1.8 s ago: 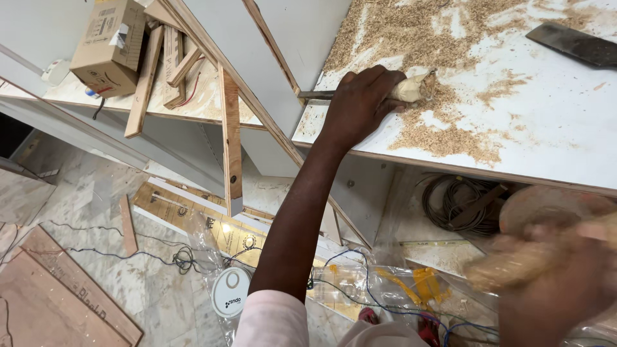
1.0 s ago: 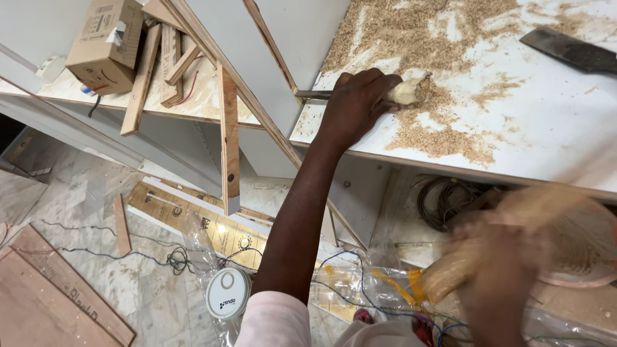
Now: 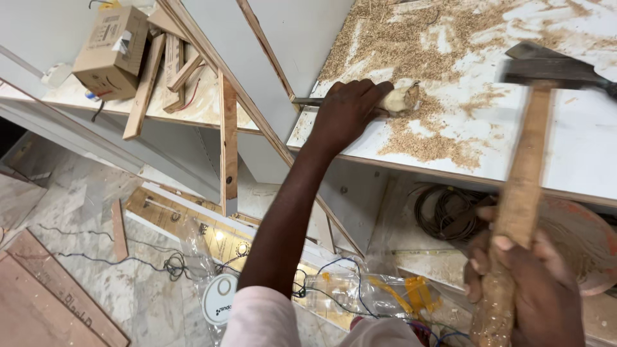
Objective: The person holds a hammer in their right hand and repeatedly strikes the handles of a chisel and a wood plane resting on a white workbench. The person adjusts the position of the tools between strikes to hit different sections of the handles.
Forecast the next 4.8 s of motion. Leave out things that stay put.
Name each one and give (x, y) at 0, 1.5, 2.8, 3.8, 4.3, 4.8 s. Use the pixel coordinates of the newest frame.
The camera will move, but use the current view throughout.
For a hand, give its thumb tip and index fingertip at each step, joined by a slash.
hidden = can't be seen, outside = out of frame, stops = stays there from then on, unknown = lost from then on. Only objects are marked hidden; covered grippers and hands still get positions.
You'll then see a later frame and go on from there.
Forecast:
wooden-handled hammer: (523, 183) (467, 66) outside (436, 41) (424, 52) (422, 41)
chisel with pale wooden handle: (388, 100) (297, 18) (307, 39) (331, 49) (329, 48) (328, 43)
left hand: (386, 112)/(389, 82) (319, 23)/(303, 12) (330, 49)/(302, 12) (347, 66)/(325, 37) (348, 66)/(327, 36) (345, 63)/(320, 28)
right hand: (498, 241)/(481, 225) (483, 139)/(478, 137) (477, 89)/(486, 86) (477, 102)/(492, 108) (472, 92)/(479, 98) (472, 79)/(472, 86)

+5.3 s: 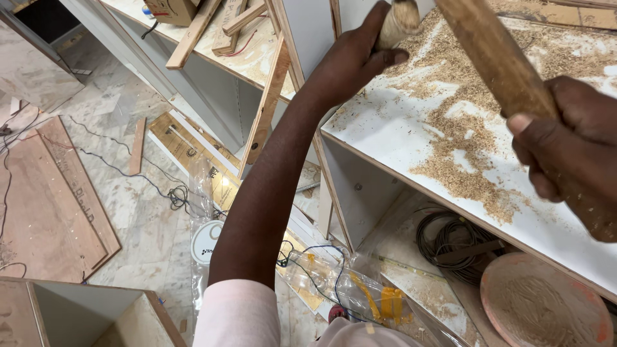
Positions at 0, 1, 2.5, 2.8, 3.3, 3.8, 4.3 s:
wooden-handled hammer: (501, 63) (522, 74) (595, 144) (485, 156) (514, 161) outside (521, 142)
chisel with pale wooden handle: (393, 27) (389, 29) (416, 55) (420, 68) (410, 58) (404, 49) (407, 45)
left hand: (402, 51)/(386, 5) (402, 55)/outside (419, 78)/(417, 46) (422, 85)/(412, 66) (415, 75)/(410, 53) (410, 71)/(407, 41) (415, 68)/(410, 38)
right hand: (529, 117)/(527, 124) (545, 129)/(541, 136) (568, 191)/(562, 196) (471, 216)/(470, 211) (493, 218)/(488, 211) (545, 213)/(531, 218) (488, 206)/(488, 205)

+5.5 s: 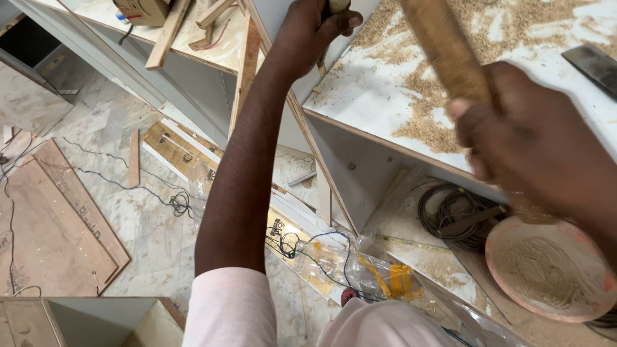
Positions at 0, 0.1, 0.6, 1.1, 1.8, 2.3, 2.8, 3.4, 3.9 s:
wooden-handled hammer: (448, 53) (488, 38) (535, 26) (522, 46) (499, 80) (525, 70) (484, 30) outside hidden
chisel with pale wooden handle: (335, 12) (330, 11) (333, 14) outside (340, 5) (334, 13) (327, 22) (318, 33) outside
left hand: (350, 14)/(347, 11) (347, 11)/(346, 9) (349, 25)/(339, 4) outside (359, 18)/(349, 13) (359, 17)/(359, 12) unknown
right hand: (456, 102)/(473, 107) (488, 83)/(493, 87) (513, 66)/(511, 61) (526, 101)/(517, 110) (500, 144)/(493, 147) (503, 132)/(502, 143) (486, 70)/(500, 85) (502, 24)/(517, 58) (544, 64)/(537, 111)

